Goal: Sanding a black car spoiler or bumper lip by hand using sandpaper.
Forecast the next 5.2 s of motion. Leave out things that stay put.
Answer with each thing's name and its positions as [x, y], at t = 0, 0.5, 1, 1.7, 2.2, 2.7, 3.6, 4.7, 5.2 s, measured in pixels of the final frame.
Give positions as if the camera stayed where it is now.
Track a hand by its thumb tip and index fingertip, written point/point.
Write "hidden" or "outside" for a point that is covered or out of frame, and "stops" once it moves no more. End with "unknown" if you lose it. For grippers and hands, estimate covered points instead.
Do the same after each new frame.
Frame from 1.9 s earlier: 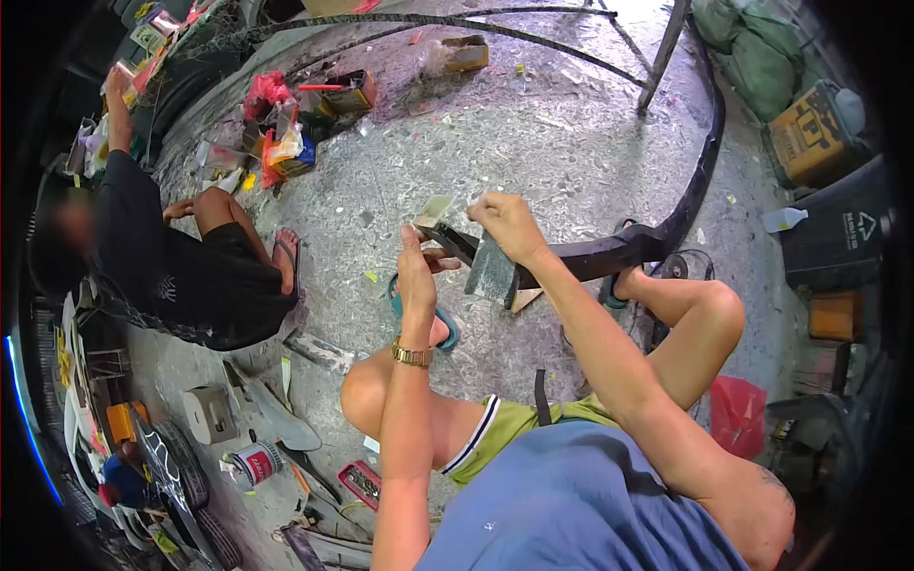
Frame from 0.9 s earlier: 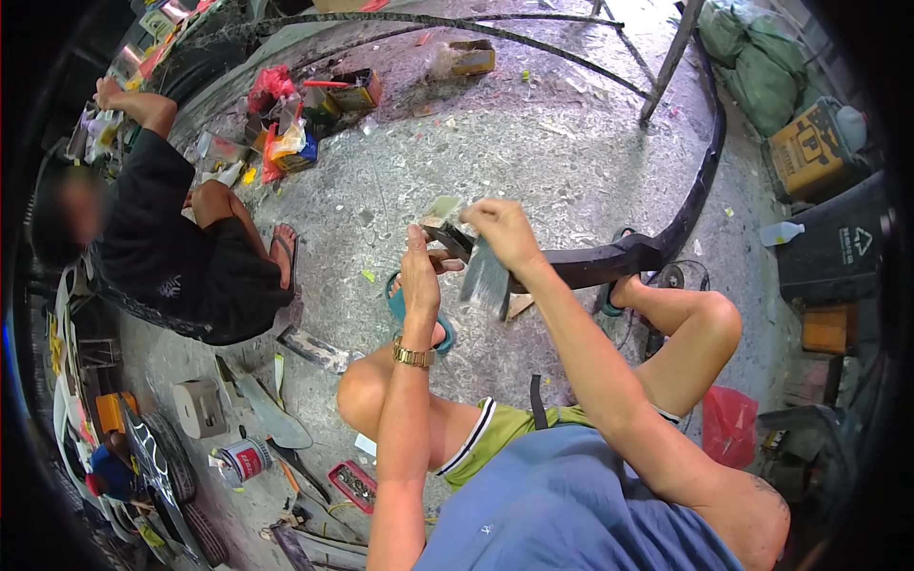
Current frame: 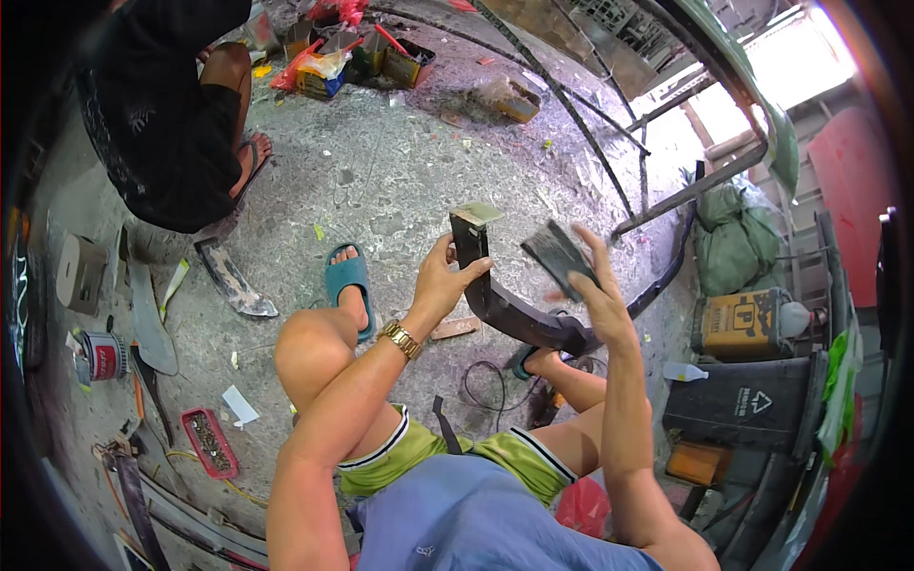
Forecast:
long black bumper lip: [578, 337] [566, 337] [567, 341] [576, 332] [580, 331] [589, 329] [597, 318] [591, 308] [592, 308]
dark sandpaper block: [558, 257] [489, 213] [464, 194] [492, 210] [527, 205] [584, 229] [494, 225] [492, 208] [535, 227]
left hand: [487, 264]/[457, 238] [492, 261]/[466, 234] [481, 263]/[459, 232] [491, 265]/[467, 236] [489, 260]/[469, 231] [483, 265]/[455, 233] [461, 257]/[439, 231] [465, 271]/[442, 242] [464, 266]/[442, 241]
right hand: [575, 280]/[570, 245] [484, 244]/[469, 217] [475, 243]/[460, 212] [510, 253]/[474, 234] [535, 250]/[507, 223] [579, 243]/[575, 215] [501, 244]/[490, 220] [489, 219]/[492, 196] [541, 255]/[537, 222]

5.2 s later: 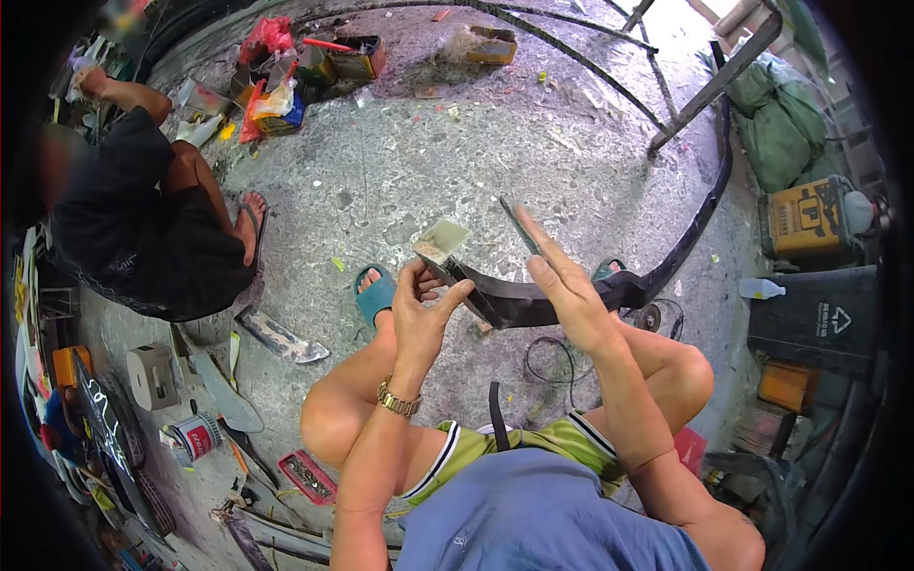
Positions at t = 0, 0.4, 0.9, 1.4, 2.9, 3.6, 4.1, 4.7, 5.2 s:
long black bumper lip: [626, 290] [624, 292] [604, 292] [582, 287] [588, 279] [561, 292] [566, 295] [575, 294] [567, 297]
dark sandpaper block: [518, 228] [454, 225] [479, 188] [448, 218] [432, 232] [423, 236] [420, 243] [426, 245] [440, 233]
left hand: [463, 284]/[434, 262] [466, 283]/[436, 261] [481, 291]/[444, 263] [485, 295]/[448, 267] [486, 295]/[446, 265] [494, 288]/[451, 266] stops
right hand: [531, 266]/[522, 217] [482, 282]/[445, 242] [477, 176]/[466, 186] [426, 218]/[443, 234] [419, 222]/[434, 239] [395, 245]/[431, 243] [392, 252]/[450, 231] [399, 250]/[457, 228] [445, 238]/[452, 233]

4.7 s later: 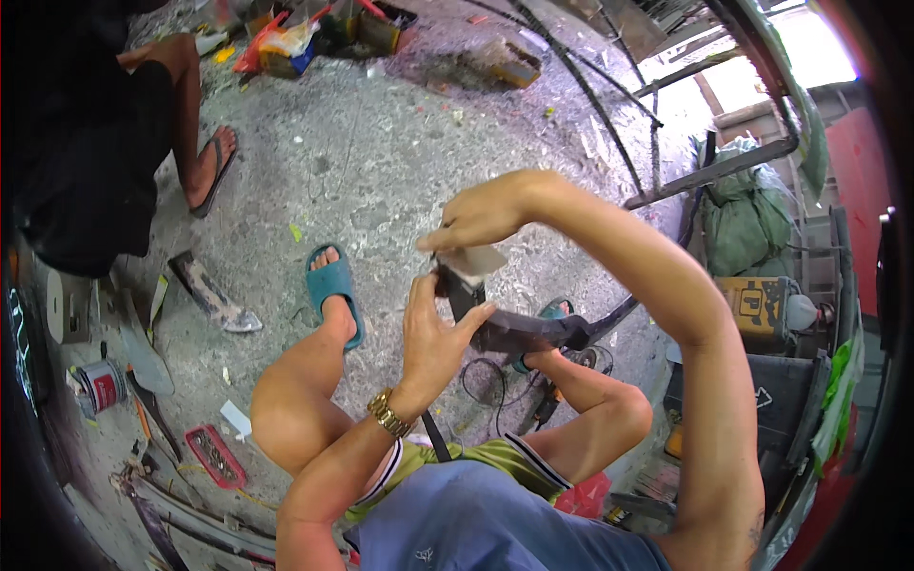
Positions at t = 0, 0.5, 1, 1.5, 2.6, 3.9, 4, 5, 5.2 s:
long black bumper lip: [571, 331] [562, 332] [573, 335] [577, 330] [565, 342] [626, 329] [629, 330] [632, 333] [579, 355]
dark sandpaper block: [438, 246] [461, 237] [522, 215] [509, 196] [504, 209] [475, 253] [464, 241] [445, 239] [551, 236]
left hand: [490, 306]/[449, 273] [488, 308]/[448, 272] [477, 292]/[429, 250] [473, 306]/[419, 244] [462, 289]/[453, 275] [477, 298]/[453, 270] [477, 298]/[453, 269] [482, 305]/[457, 278] [483, 302]/[459, 277]
right hand: [418, 243]/[468, 237] [472, 246]/[467, 241] [526, 217]/[507, 209] [534, 232]/[505, 216] [532, 244]/[503, 219] [467, 307]/[455, 271] [464, 304]/[453, 267] [474, 301]/[440, 264] [555, 303]/[519, 269]

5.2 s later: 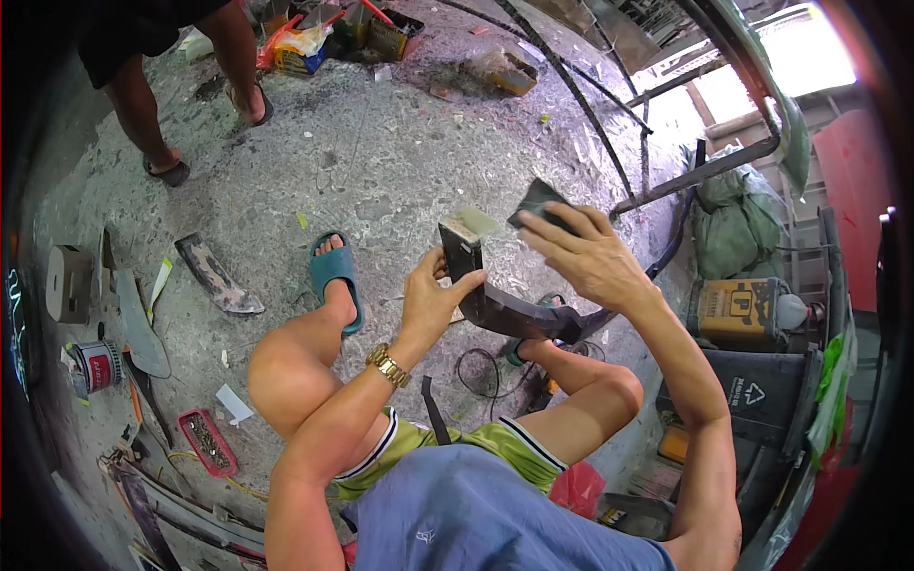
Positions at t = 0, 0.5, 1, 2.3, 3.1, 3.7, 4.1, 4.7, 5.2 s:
long black bumper lip: [571, 324] [576, 325] [589, 323] [592, 296] [568, 290] [573, 287] [592, 295] [575, 320] [565, 317]
dark sandpaper block: [543, 208] [603, 206] [514, 274] [513, 257] [462, 212] [511, 226] [468, 206] [518, 267] [494, 236]
left hand: [482, 272]/[459, 253] [471, 263]/[447, 238] [407, 234]/[415, 238] [440, 260]/[411, 225] [469, 266]/[433, 231] [470, 268]/[434, 234] [450, 256]/[419, 227] [400, 231]/[389, 221] [396, 220]/[381, 210]
right hand: [547, 270]/[514, 237] [602, 246]/[590, 216] [527, 284]/[524, 256] [516, 279]/[507, 241] [475, 196]/[452, 211] [535, 233]/[500, 218] [484, 212]/[456, 200] [532, 262]/[522, 241] [498, 251]/[496, 240]

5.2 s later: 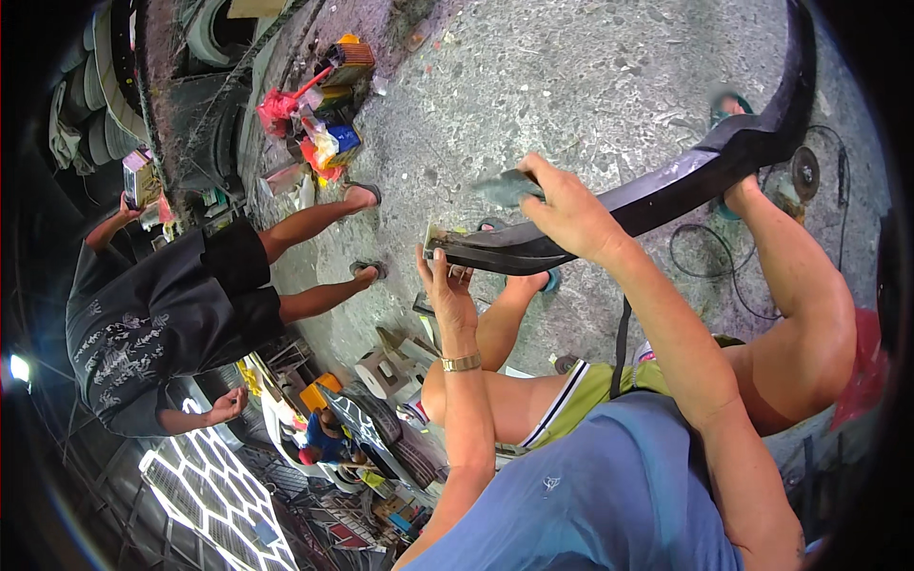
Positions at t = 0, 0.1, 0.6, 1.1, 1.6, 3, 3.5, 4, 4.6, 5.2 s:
long black bumper lip: [734, 146] [738, 143] [749, 146] [756, 136] [737, 130] [726, 138] stops
dark sandpaper block: [508, 188] [495, 211] [498, 231] [582, 286] [585, 288] [478, 193] [449, 229] [443, 230] [448, 236] [469, 211]
left hand: [438, 253]/[437, 242] [440, 255]/[426, 242] [412, 247]/[433, 233] [448, 219]/[436, 217] [453, 214]/[432, 212] [419, 254]/[429, 235] [421, 258]/[429, 240] stops
right hand: [524, 201]/[521, 183] [514, 215]/[512, 192] [498, 229]/[511, 193] [563, 261]/[575, 241] [554, 272]/[556, 251] [495, 211]/[469, 186] [452, 235]/[446, 241] [453, 236]/[445, 237] [455, 239]/[448, 238] [483, 217]/[463, 206]

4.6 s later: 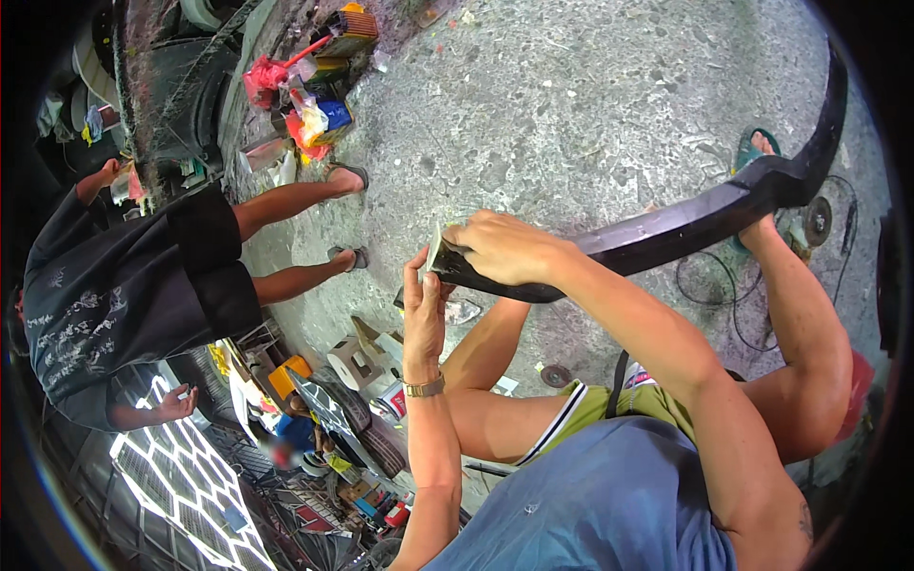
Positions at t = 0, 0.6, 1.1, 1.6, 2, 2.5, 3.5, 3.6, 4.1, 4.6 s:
dark sandpaper block: [457, 246] [484, 218] [464, 251] [503, 234] [474, 229] [460, 228] [464, 226] [479, 236] [467, 229] [485, 229]
right hand: [466, 251]/[456, 246] [501, 229]/[477, 211] [474, 259]/[461, 254] [532, 240]/[489, 213] [504, 255]/[459, 247] [508, 250]/[459, 243] [510, 247]/[469, 245] [521, 244]/[481, 241] [508, 262]/[468, 249] [515, 231]/[465, 221]

